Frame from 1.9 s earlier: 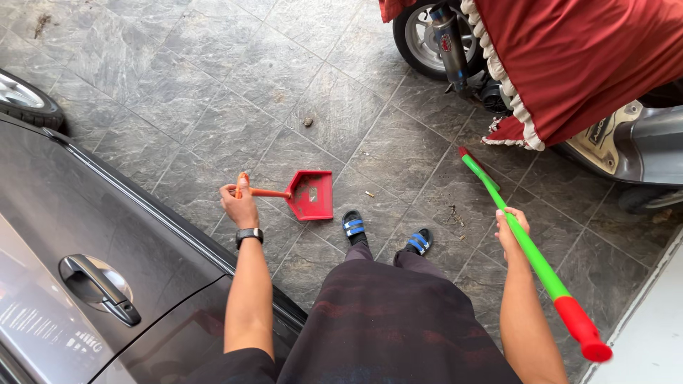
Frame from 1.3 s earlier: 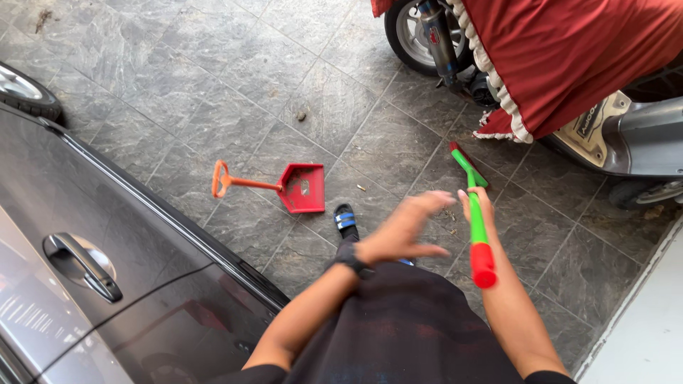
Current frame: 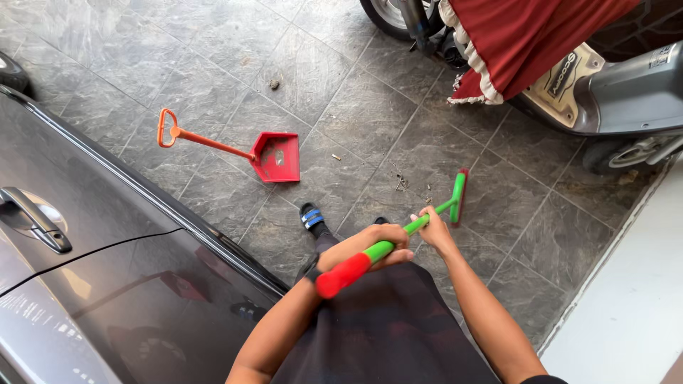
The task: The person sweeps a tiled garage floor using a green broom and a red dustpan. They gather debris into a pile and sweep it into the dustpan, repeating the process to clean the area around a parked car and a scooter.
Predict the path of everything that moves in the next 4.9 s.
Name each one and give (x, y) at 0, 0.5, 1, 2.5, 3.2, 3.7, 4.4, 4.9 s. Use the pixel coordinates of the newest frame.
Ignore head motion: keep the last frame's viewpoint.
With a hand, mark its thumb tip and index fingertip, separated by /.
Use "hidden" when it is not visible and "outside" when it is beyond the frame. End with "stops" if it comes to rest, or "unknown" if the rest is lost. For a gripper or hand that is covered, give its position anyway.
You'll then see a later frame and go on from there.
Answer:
green broom with red grip and bristles: (412, 227) (360, 215) (374, 223) (314, 193) (294, 212) (291, 232) (323, 221) (322, 223)
left hand: (412, 259)/(398, 253) (366, 262)/(351, 259) (367, 265)/(357, 265) (310, 216)/(303, 227) (280, 239)/(280, 250) (266, 264)/(260, 282) (317, 260)/(302, 258) (301, 254)/(284, 259)
right hand: (410, 217)/(421, 216) (353, 199)/(361, 203) (376, 205)/(386, 200) (315, 181)/(319, 166) (303, 195)/(304, 190) (308, 209)/(308, 205) (322, 206)/(332, 207) (336, 204)/(346, 203)

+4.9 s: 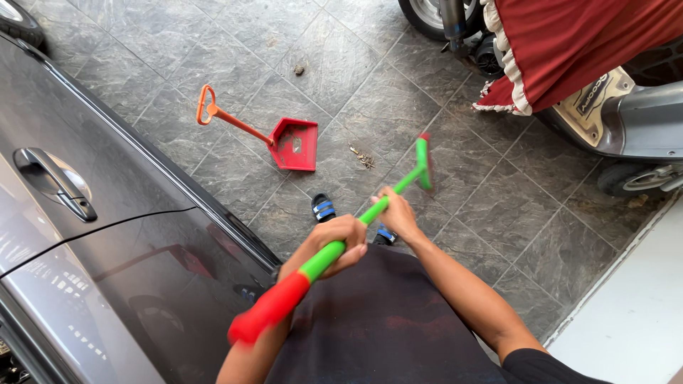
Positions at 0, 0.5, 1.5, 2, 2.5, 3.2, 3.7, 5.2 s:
green broom with red grip and bristles: (367, 218) (340, 204) (317, 212) (279, 225) (330, 214) (247, 188) (407, 139) (427, 102)
red dustpan with long orange handle: (284, 144) (284, 144) (284, 144) (284, 144) (284, 144) (284, 144) (283, 141) (280, 200)
small pile of twig debris: (365, 159) (365, 159) (301, 151) (280, 149) (284, 201) stops
left hand: (364, 249)/(347, 252) (334, 240)/(319, 233) (308, 253)/(293, 248) (269, 286)/(251, 285) (304, 238)/(293, 244) (210, 216)/(188, 219) (220, 108)/(205, 105) (222, 228)/(216, 238)
right hand: (373, 200)/(382, 199) (336, 190)/(346, 193) (318, 193)/(327, 193) (281, 193)/(291, 191) (346, 194)/(355, 192) (269, 173)/(280, 170) (382, 134)/(389, 138) (387, 112)/(392, 109)

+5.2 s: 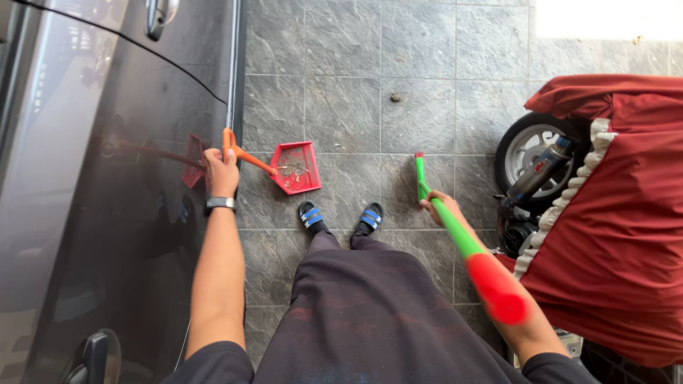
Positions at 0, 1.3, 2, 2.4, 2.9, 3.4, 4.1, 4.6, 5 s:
green broom with red grip and bristles: (454, 227) (307, 212) (315, 209) (349, 181) (334, 211) (326, 166) (321, 195) (302, 177) (332, 205)
left hand: (230, 149)/(218, 150) (299, 237)/(288, 246) (315, 237)/(300, 248) (360, 197)/(349, 204) (348, 231)/(330, 246) (341, 181)/(329, 182) (339, 213)/(322, 222) (314, 188)/(309, 195) (345, 215)/(338, 217)
right hand: (422, 202)/(428, 203) (318, 188)/(320, 174) (331, 197)/(326, 192) (347, 165)/(347, 151) (336, 200)/(337, 192) (318, 159)/(315, 140) (322, 180)/(321, 170) (299, 172)/(298, 165) (335, 204)/(331, 193)

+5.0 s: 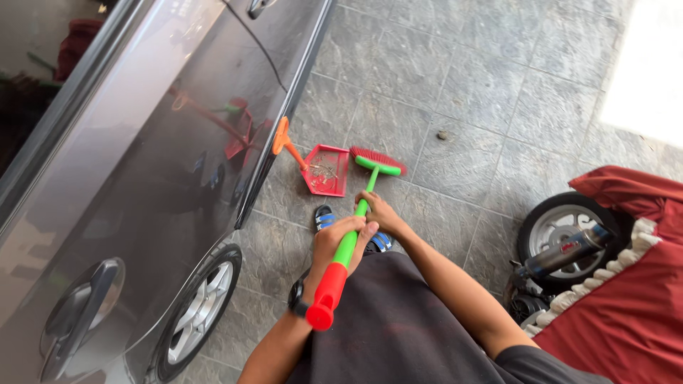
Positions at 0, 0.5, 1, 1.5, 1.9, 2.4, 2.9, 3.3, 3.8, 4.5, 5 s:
green broom with red grip and bristles: (359, 213) (387, 237) (373, 237) (307, 244) (343, 246) (286, 234) (389, 225) (505, 318) (508, 327) (521, 308) (515, 314)
red dustpan with long orange handle: (317, 170) (317, 170) (317, 170) (317, 170) (317, 170) (317, 170) (317, 170) (317, 169) (327, 162) (351, 174) (352, 176)
small pile of twig debris: (323, 172) (323, 172) (323, 172) (323, 172) (323, 172) (323, 172) (323, 172) (318, 174) (330, 169) (355, 176) (352, 182)
left hand: (375, 225)/(366, 225) (402, 273)/(391, 267) (383, 260)/(381, 254) (306, 301)/(310, 299) (324, 275)/(326, 277) (270, 286)/(272, 284) (283, 172)/(277, 133) (288, 131)/(277, 120) (253, 137)/(253, 131) (248, 209)/(244, 199) (293, 178)/(300, 172)
right hand: (358, 215)/(358, 203) (385, 224)/(394, 213) (371, 217)/(382, 211) (304, 221)/(316, 216) (355, 226)/(367, 220) (288, 215)/(299, 213) (394, 213)/(395, 214) (458, 277)/(461, 279) (476, 296)/(474, 297) (486, 281)/(485, 283) (478, 285)/(478, 288)

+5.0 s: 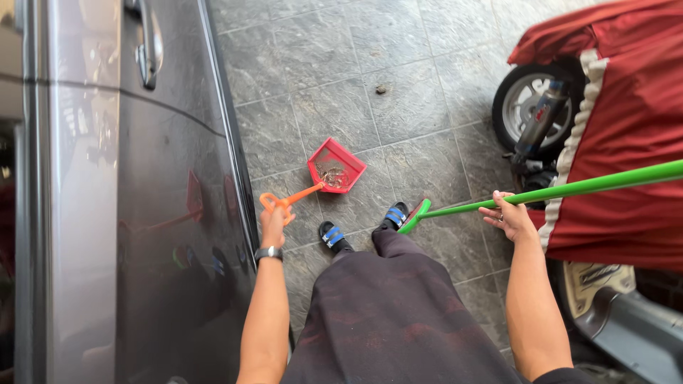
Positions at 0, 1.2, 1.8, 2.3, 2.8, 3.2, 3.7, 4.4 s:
green broom with red grip and bristles: (539, 195) (543, 262) (512, 257) (435, 210) (426, 160) (450, 173) (420, 134) (415, 173)
red dustpan with long orange handle: (330, 173) (346, 124) (300, 132) stops
small pile of twig debris: (333, 177) (344, 130) (299, 140) stops
left hand: (283, 205)/(285, 197) (297, 80)/(299, 65) (251, 73)/(245, 65) (434, 184)/(463, 152) (449, 163)/(433, 153) (474, 162)/(466, 158) (440, 132)/(430, 128) (431, 149)/(411, 146)
right hand: (494, 192)/(496, 194) (516, 240)/(515, 242) (475, 225)/(474, 227) (440, 217)/(444, 221) (412, 159)/(416, 166) (443, 185)/(452, 183) (411, 137)/(419, 139) (408, 182)/(414, 187)

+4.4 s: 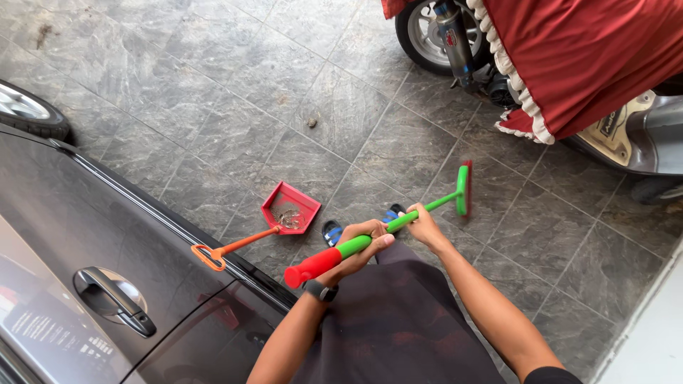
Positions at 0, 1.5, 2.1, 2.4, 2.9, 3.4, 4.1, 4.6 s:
green broom with red grip and bristles: (396, 224) (400, 165) (360, 95) (334, 90) (360, 89) (361, 89) (318, 117) (312, 129)
left hand: (392, 236)/(375, 243) (443, 180)/(419, 183) (369, 76)/(356, 86) (346, 70)/(326, 81) (373, 61)/(365, 37) (373, 73)/(357, 49) (333, 93)/(326, 86) (290, 128)/(289, 117)
right hand: (396, 213)/(404, 211) (386, 160)/(390, 159) (356, 101)/(358, 96) (334, 102)/(339, 98) (352, 104)/(355, 99) (356, 104)/(359, 98) (309, 131)/(314, 125) (323, 141)/(329, 132)

